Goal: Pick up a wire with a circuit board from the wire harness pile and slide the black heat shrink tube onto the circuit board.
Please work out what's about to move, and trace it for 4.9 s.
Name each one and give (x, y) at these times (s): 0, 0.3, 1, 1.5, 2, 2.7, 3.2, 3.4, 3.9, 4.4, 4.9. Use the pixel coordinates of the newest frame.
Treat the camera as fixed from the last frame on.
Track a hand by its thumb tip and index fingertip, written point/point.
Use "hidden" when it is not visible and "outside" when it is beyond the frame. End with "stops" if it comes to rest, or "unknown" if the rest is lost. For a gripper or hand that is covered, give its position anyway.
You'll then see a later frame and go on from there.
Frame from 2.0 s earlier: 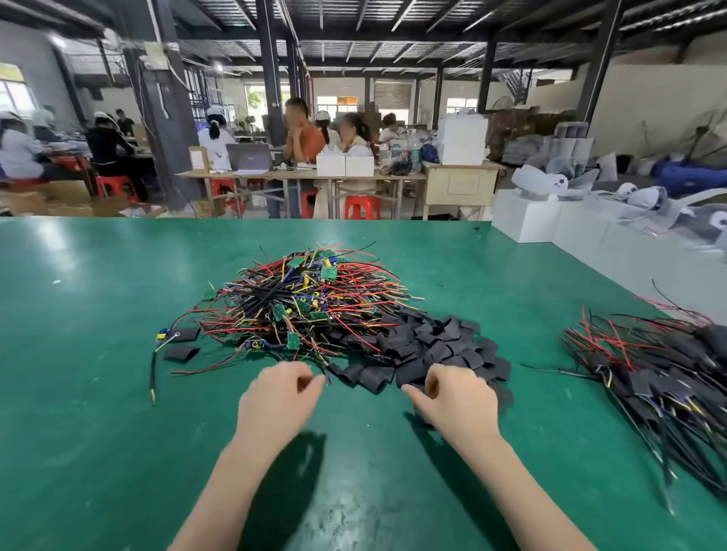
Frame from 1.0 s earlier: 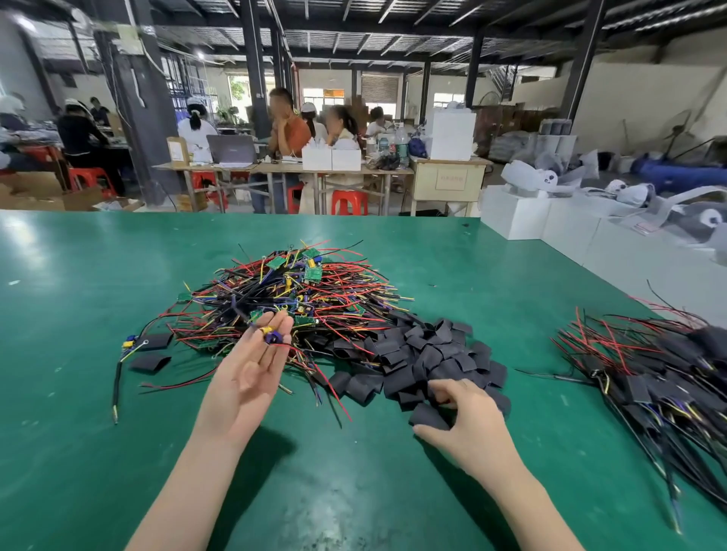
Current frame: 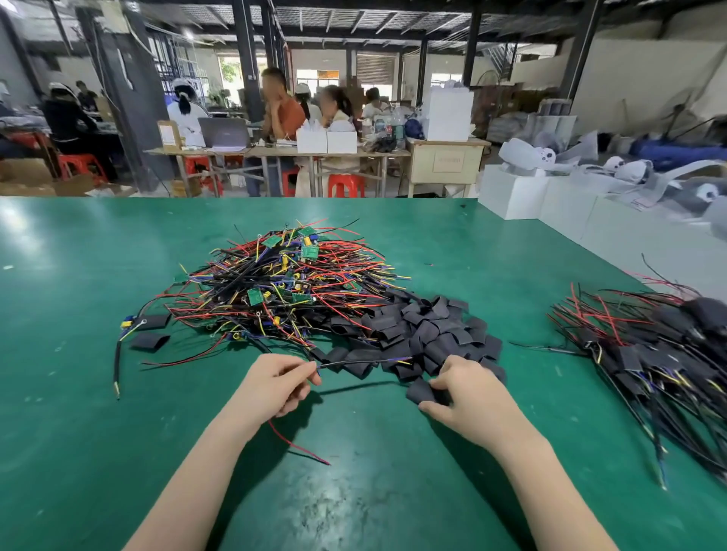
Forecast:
wire harness with green circuit board: (309, 366) (302, 368) (304, 374) (291, 373) (309, 385) (359, 382) (358, 384) (358, 386) (374, 396) (383, 401) (445, 351)
black heat shrink tube: (424, 393) (430, 383) (431, 370) (426, 373) (407, 388) (392, 391) (389, 395) (389, 393) (384, 399) (387, 401) (445, 351)
left hand: (313, 363)/(317, 385) (306, 365)/(310, 387) (314, 370)/(313, 393) (312, 373)/(309, 390) (335, 384)/(330, 407) (347, 392)/(345, 395) (345, 390)/(349, 392) (346, 391)/(348, 397) (358, 400)/(357, 404) (361, 396)/(366, 394) (314, 353)/(320, 340)
right hand: (417, 398)/(437, 394) (423, 388)/(427, 383) (424, 386)/(426, 362) (424, 387)/(423, 367) (410, 406)/(408, 385) (391, 405)/(387, 382) (387, 408)/(379, 390) (389, 407)/(383, 387) (383, 413)/(374, 392) (374, 417)/(374, 396) (441, 365)/(445, 345)

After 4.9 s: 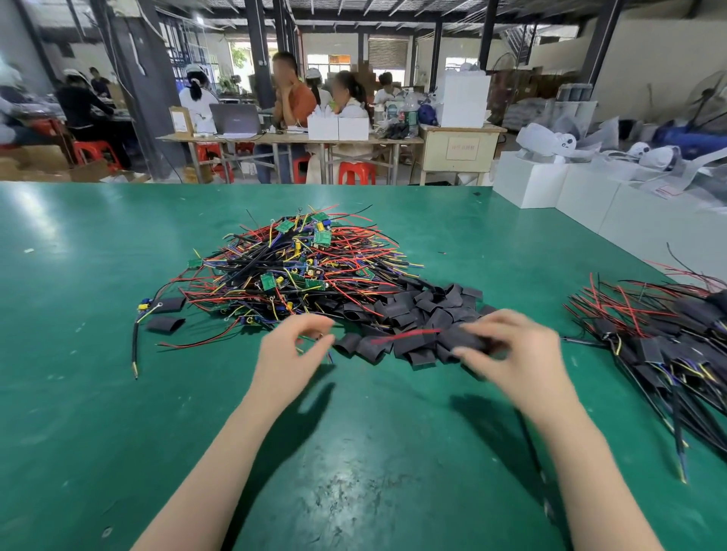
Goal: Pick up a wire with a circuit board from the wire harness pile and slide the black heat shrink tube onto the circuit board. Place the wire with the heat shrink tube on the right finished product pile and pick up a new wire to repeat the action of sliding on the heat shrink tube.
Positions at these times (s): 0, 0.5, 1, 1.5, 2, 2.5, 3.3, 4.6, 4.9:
wire harness with green circuit board: (461, 339) (582, 369) stops
black heat shrink tube: (461, 339) (582, 369) stops
wire harness with green circuit board: (268, 281) (268, 281) (267, 281) (271, 266) hidden hidden (293, 266) (284, 289) (296, 298)
black heat shrink tube: hidden hidden hidden hidden (457, 359) (463, 357) (455, 352) (427, 348) (428, 351)
left hand: (327, 338)/(333, 326) (291, 341)/(282, 308) (281, 277)/(255, 281) (270, 269)/(280, 270) (253, 312)/(263, 311) (269, 295)/(248, 287) (303, 254)/(291, 267) (286, 291)/(301, 286) (299, 300)/(309, 296)
right hand: (456, 353)/(460, 333) (482, 353)/(495, 332) (446, 366)/(461, 362) (433, 363)/(435, 329) (442, 363)/(441, 345) (450, 367)/(463, 359) (443, 367)/(441, 332) (419, 363)/(417, 333) (420, 365)/(421, 336)

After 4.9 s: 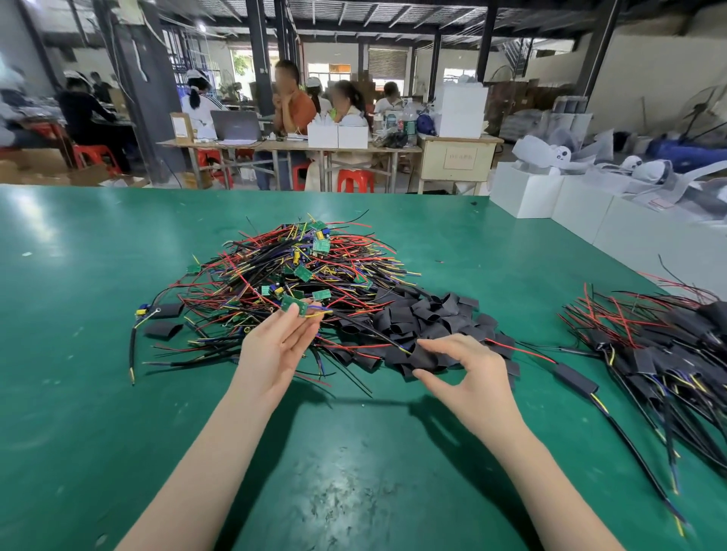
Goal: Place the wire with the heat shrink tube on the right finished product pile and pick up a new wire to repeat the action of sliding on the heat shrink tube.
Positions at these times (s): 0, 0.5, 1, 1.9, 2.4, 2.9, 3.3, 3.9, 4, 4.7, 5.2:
wire harness with green circuit board: (295, 306) (321, 316) (332, 327) (323, 321) (322, 323) (312, 321) (310, 322) (330, 333) (339, 339) (375, 365) (381, 361)
black heat shrink tube: (425, 359) (445, 356) (457, 355) (461, 362) (470, 347) (457, 354) (450, 364) (447, 366) (442, 368) (401, 372) (402, 364)
left hand: (298, 307)/(308, 303) (325, 317)/(334, 312) (326, 311)/(347, 329) (310, 315)/(331, 310) (310, 317)/(331, 313) (302, 314)/(320, 313) (300, 314)/(316, 316) (319, 329)/(330, 323) (334, 340)/(343, 329) (380, 381)/(387, 357) (372, 358)/(379, 353)
right hand: (417, 373)/(418, 345) (441, 373)/(437, 348) (456, 374)/(446, 347) (463, 380)/(452, 354) (455, 362)/(454, 340) (451, 373)/(445, 346) (447, 384)/(436, 356) (447, 385)/(437, 358) (441, 384)/(430, 358) (401, 391)/(394, 363) (402, 382)/(396, 355)

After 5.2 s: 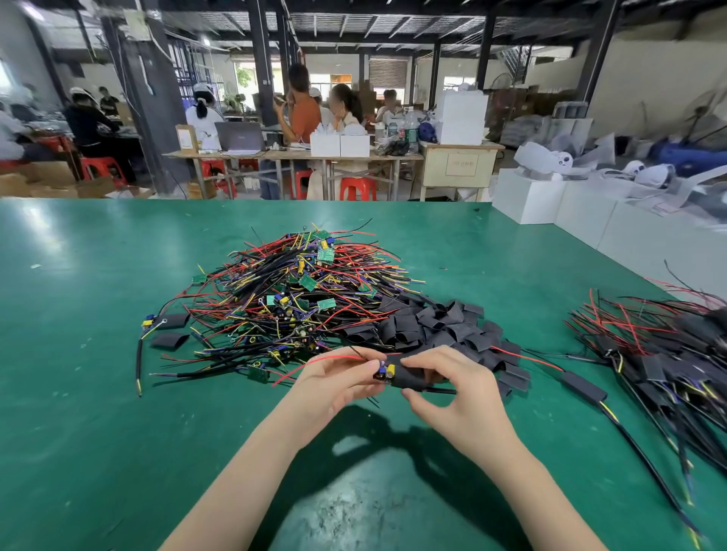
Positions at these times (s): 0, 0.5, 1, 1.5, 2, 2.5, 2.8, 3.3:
wire harness with green circuit board: (387, 370) (389, 374) (387, 365) (390, 359) (394, 371) (393, 376) (400, 383) (396, 376)
black heat shrink tube: (408, 374) (404, 377) (406, 368) (407, 363) (413, 378) (412, 379) (416, 391) (412, 379)
left hand: (378, 368)/(385, 362) (382, 379)/(378, 363) (378, 365)/(376, 358) (379, 361)/(376, 351) (382, 374)/(381, 361) (381, 376)/(378, 370) (391, 386)/(388, 375) (388, 383)/(386, 363)
right hand: (408, 392)/(402, 365) (400, 392)/(397, 363) (400, 379)/(396, 345) (402, 376)/(407, 349) (402, 394)/(423, 372) (408, 397)/(405, 367) (406, 403)/(397, 379) (406, 395)/(399, 365)

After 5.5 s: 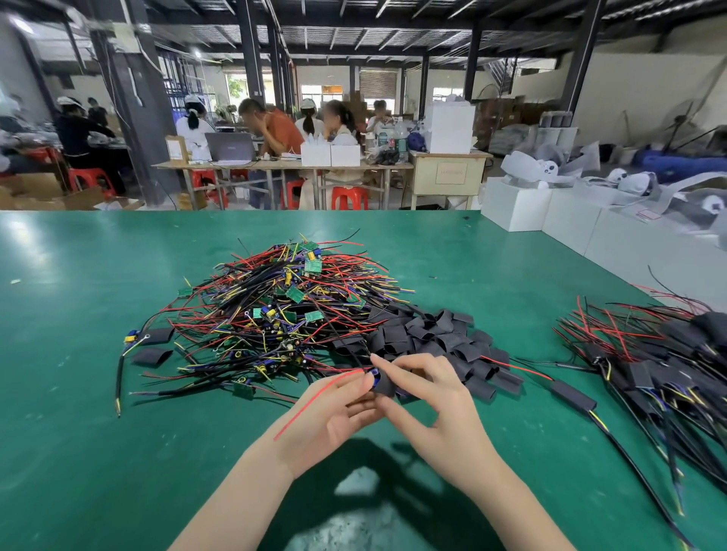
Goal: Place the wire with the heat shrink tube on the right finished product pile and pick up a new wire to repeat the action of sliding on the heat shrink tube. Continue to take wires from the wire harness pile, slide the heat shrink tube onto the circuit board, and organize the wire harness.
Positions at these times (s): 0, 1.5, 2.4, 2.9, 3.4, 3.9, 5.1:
wire harness with green circuit board: (377, 378) (518, 337) hidden hidden hidden (560, 400) (560, 400)
black heat shrink tube: (385, 383) (518, 337) hidden hidden hidden (560, 400) (560, 400)
wire harness with green circuit board: hidden hidden (287, 351) (284, 354) (230, 285) (259, 302) (369, 382)
black heat shrink tube: hidden hidden hidden (496, 368) (493, 372) (411, 388) (410, 391)
left hand: (379, 377)/(384, 381) (377, 383)/(389, 378) (287, 366)/(286, 339) (299, 369)/(290, 341) (241, 303)/(233, 285) (257, 309)/(273, 294) (379, 399)/(382, 379)
right hand: (380, 399)/(371, 354) (534, 331)/(532, 329) (501, 386)/(495, 383) (489, 380)/(492, 377) (487, 379)/(504, 380) (412, 400)/(412, 382) (406, 406)/(406, 384)

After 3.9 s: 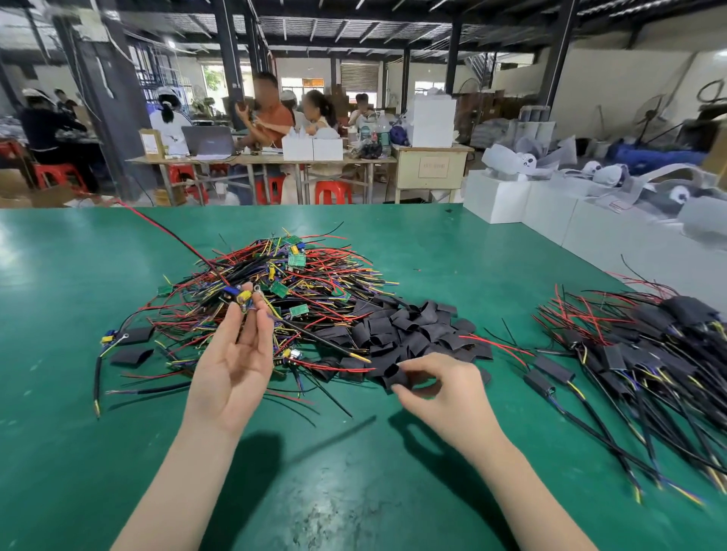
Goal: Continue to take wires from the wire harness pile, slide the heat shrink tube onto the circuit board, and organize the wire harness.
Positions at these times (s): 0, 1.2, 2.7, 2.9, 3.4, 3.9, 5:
wire harness with green circuit board: (241, 296) (355, 374) (367, 385) (368, 387) (374, 391) (375, 393) (377, 383)
black heat shrink tube: (396, 378) (395, 381) (390, 391) (386, 391) (377, 392) (377, 394) (380, 384)
left hand: (239, 303)/(255, 288) (365, 389)/(367, 370) (358, 385)/(367, 376) (360, 388)/(362, 380) (359, 390)/(351, 382) (358, 393)/(354, 385) (352, 367)/(358, 371)
right hand: (398, 389)/(397, 372) (391, 395)/(391, 374) (393, 405)/(382, 383) (388, 405)/(379, 381) (378, 404)/(371, 381) (373, 406)/(367, 380) (375, 394)/(367, 374)

